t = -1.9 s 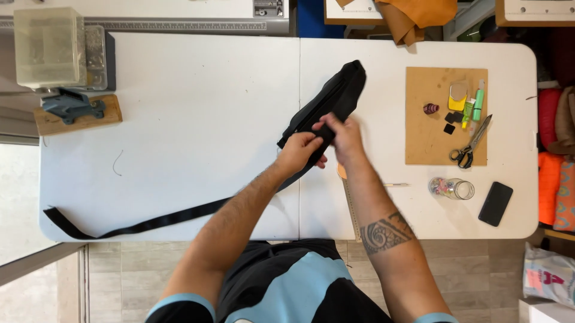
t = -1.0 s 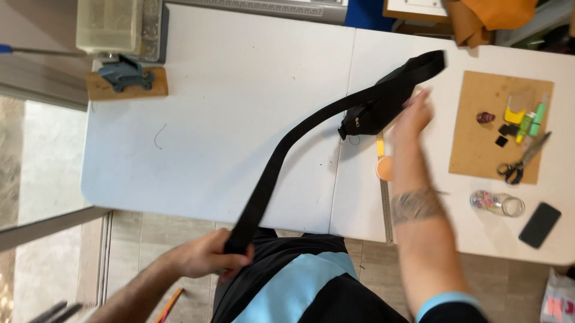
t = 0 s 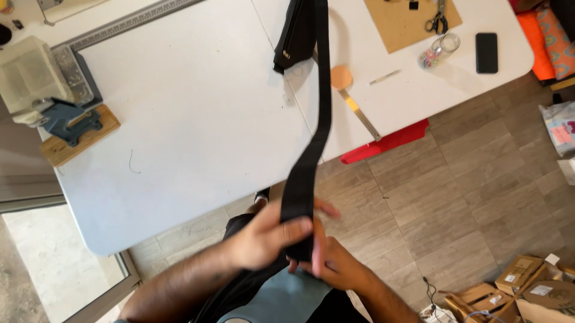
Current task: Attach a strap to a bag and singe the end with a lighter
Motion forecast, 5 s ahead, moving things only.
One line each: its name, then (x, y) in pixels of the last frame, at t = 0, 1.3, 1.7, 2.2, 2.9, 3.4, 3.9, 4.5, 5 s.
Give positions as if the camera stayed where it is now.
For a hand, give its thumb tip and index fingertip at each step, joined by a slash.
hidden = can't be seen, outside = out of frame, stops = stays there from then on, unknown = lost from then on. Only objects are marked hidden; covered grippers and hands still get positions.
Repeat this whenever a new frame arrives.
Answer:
black webbing strap: (307, 166) (218, 247) (222, 245) (221, 235) (222, 227) (219, 203) (228, 216) (249, 196) (219, 193)
metal slider buckle: hidden (218, 299) (231, 292) (240, 275) (239, 266) (233, 276) (242, 257) (249, 249) (240, 281)
left hand: (309, 223)/(332, 236) (224, 301)/(229, 291) (231, 299)/(235, 290) (236, 276)/(238, 271) (231, 259)/(234, 253) (224, 207)/(234, 215) (231, 271)/(245, 254) (240, 263)/(239, 269) (235, 231)/(238, 233)
right hand: (295, 265)/(295, 274) (247, 312)/(238, 275) (234, 293)/(239, 287) (242, 279)/(245, 277) (244, 265)/(248, 258) (234, 272)/(239, 269) (244, 250)/(251, 247) (255, 246)/(260, 244) (246, 282)/(247, 273)

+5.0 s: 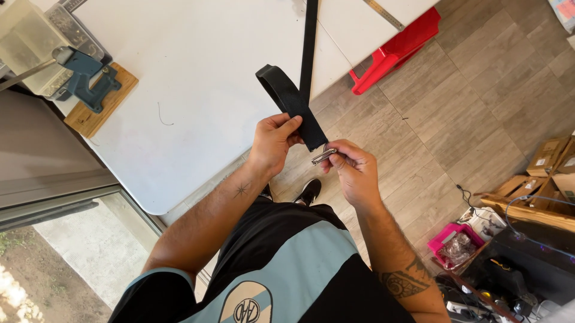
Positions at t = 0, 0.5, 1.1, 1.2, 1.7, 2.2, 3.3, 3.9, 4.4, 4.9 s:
black webbing strap: (277, 83) (278, 89) (269, 100) (267, 97) (268, 117) (276, 122) (314, 101) (319, 108) (324, 91) (340, 77)
metal slider buckle: (323, 155) (316, 141) (316, 144) (319, 141) hidden hidden (329, 140) (332, 147) (334, 143) (344, 133)
left hand: (300, 119)/(304, 121) (306, 126)/(308, 126) (311, 151)/(278, 113) (309, 153)/(283, 126) (328, 166)/(337, 143) (331, 165)/(340, 142) (328, 158)/(328, 140) (333, 164)/(335, 146) (345, 152)/(351, 123) (353, 125)/(360, 109)
right hand: (330, 154)/(328, 146) (326, 141)/(335, 137) (320, 144)/(324, 141) (323, 143)/(328, 140) (324, 153)/(328, 148) (334, 153)/(336, 146) (330, 148)/(327, 132) (327, 148)/(327, 139) (333, 138)/(335, 133) (343, 125)/(344, 121)

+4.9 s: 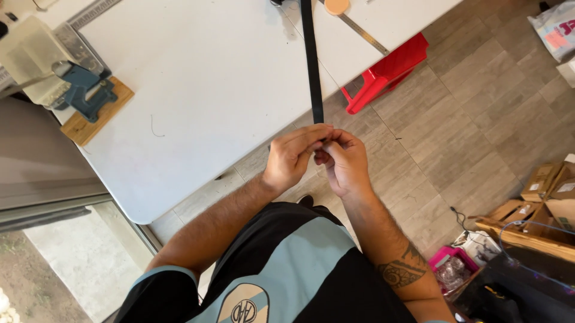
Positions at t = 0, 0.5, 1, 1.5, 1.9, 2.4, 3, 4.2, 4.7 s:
black webbing strap: (316, 99) (326, 94) (322, 92) (305, 91) (283, 87) (270, 98) (241, 135) (291, 17) (213, 13)
metal slider buckle: (319, 152) (325, 142) (321, 140) (302, 133) (291, 125) (259, 153) (251, 137) hidden hidden
left hand: (326, 144)/(332, 129) (330, 142)/(340, 125) (323, 149)/(320, 134) (291, 133)/(286, 124) (262, 127)/(260, 114) (235, 158)/(243, 127) (230, 140)/(244, 118) outside (223, 5)/(223, 11)
right hand: (323, 144)/(323, 140) (328, 139)/(327, 147) (323, 138)/(323, 143) (298, 129)/(294, 144) (279, 129)/(279, 139) (260, 149)/(262, 156) (285, 207)/(290, 214) (346, 145)/(352, 148) (359, 68)/(355, 61)

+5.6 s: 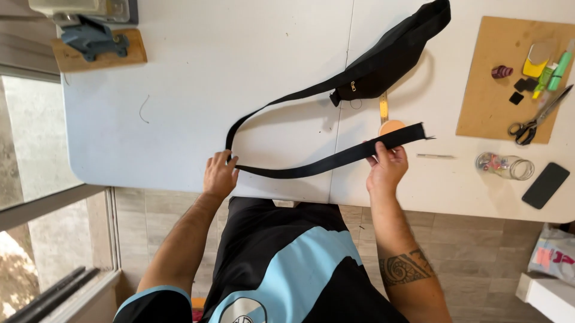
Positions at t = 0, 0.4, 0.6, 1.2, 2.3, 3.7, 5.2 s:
black webbing strap: (233, 135) (233, 142) (230, 143) (219, 146) (217, 144) (224, 139) (231, 130)
left hand: (236, 169)/(236, 159) (232, 179)/(226, 170) (230, 183)/(224, 177) (225, 180)/(222, 175) (227, 176)/(226, 172) (233, 160)/(232, 157) (331, 116)/(330, 109)
right hand: (378, 142)/(388, 143) (371, 135)/(378, 133) (370, 132)/(376, 130) (361, 136)/(368, 135) (363, 136)/(369, 136) (366, 133)/(367, 135) (325, 133)/(324, 133)

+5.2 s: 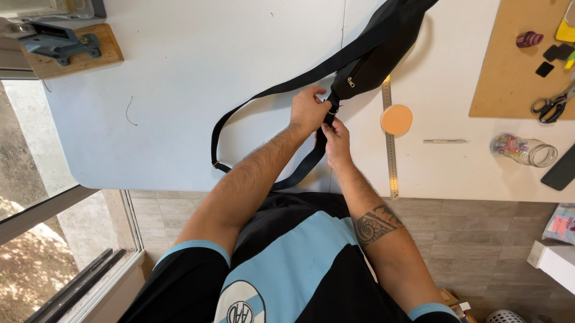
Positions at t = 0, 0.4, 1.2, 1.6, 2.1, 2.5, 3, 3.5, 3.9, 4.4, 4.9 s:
black webbing strap: (218, 130) (219, 133) (223, 127) (216, 141) (188, 128) (198, 123) stops
left hand: (327, 104)/(326, 96) (324, 103)/(331, 96) (320, 136)/(322, 140) (325, 162)/(317, 169) (282, 153)/(274, 141) (281, 183)/(291, 174) outside outside outside outside outside
right hand: (322, 122)/(320, 123) (325, 115)/(322, 110) (319, 151)/(319, 149) (338, 149)/(335, 155) (359, 147)/(359, 146) (347, 247)/(347, 242) outside outside outside unknown

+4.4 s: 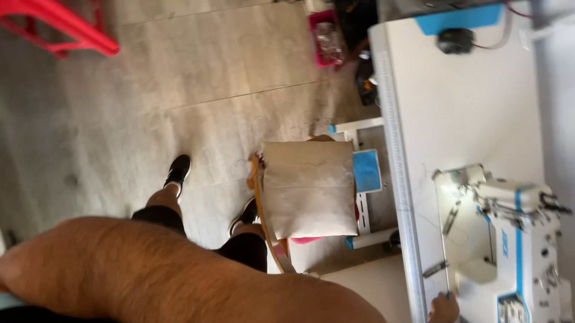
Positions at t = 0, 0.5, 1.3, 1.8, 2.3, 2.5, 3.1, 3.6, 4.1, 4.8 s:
blue lighter: (377, 230) (329, 228) outside outside outside outside outside outside outside outside
left hand: outside (174, 202)/(179, 204) outside outside outside outside outside outside outside outside

